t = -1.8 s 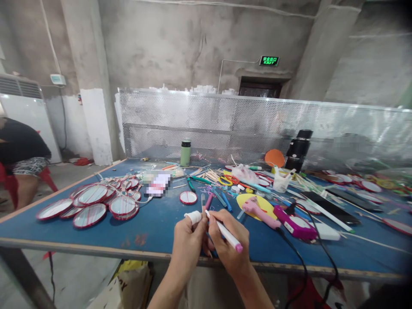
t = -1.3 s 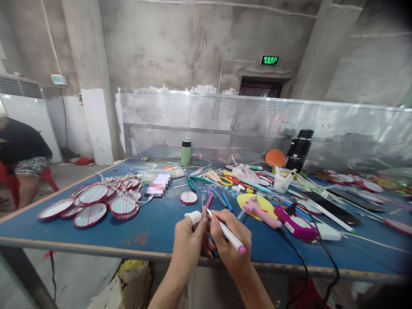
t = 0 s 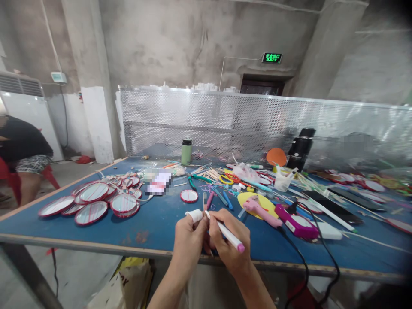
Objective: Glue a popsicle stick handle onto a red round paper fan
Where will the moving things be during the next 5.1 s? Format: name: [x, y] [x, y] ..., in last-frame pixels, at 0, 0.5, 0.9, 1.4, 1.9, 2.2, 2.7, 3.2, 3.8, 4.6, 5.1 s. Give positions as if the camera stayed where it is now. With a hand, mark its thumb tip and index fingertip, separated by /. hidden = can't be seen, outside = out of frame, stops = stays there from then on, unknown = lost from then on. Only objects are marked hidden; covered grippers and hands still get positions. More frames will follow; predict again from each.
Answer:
left hand: [214, 213]/[212, 227] [213, 215]/[211, 228] [215, 213]/[212, 228] [214, 213]/[213, 228] [214, 214]/[212, 229] [215, 213]/[212, 228] [215, 213]/[212, 228] [215, 211]/[213, 229] [219, 215]/[215, 224] [218, 213]/[214, 225] [212, 211]/[213, 216]
right hand: [213, 218]/[207, 218] [218, 217]/[213, 218] [214, 220]/[209, 221] [214, 219]/[207, 218] [215, 219]/[208, 219] [214, 219]/[208, 220] [217, 219]/[211, 219] [216, 217]/[209, 218] [224, 216]/[218, 220] [218, 215]/[214, 220] [218, 215]/[215, 222]

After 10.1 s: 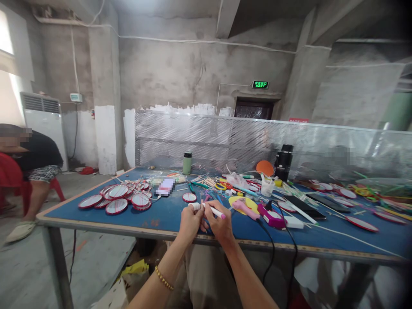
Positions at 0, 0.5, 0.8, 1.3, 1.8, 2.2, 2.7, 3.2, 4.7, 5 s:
white marker with pink end: [214, 211] [214, 211] [216, 210] [217, 210] [215, 211] [221, 210] [228, 194] hidden [215, 203] [215, 203]
white marker cap: [195, 206] [195, 206] [195, 206] [195, 206] [195, 206] [194, 206] [191, 197] [194, 200] stops
pink craft knife: [207, 197] [207, 197] [207, 197] [207, 197] [207, 197] [207, 197] [207, 197] [207, 197] [239, 192] [230, 199]
left hand: [207, 203]/[208, 213] [208, 204]/[208, 214] [209, 205]/[207, 214] [209, 205]/[207, 214] [209, 204]/[207, 213] [209, 206]/[206, 210] [204, 201]/[201, 202] [204, 202]/[203, 201] [204, 203]/[204, 203] [206, 204]/[205, 205]
right hand: [208, 204]/[204, 208] [207, 204]/[204, 208] [210, 202]/[206, 204] [210, 203]/[207, 206] [208, 205]/[205, 209] [217, 201]/[212, 199] [223, 194]/[221, 191] unknown

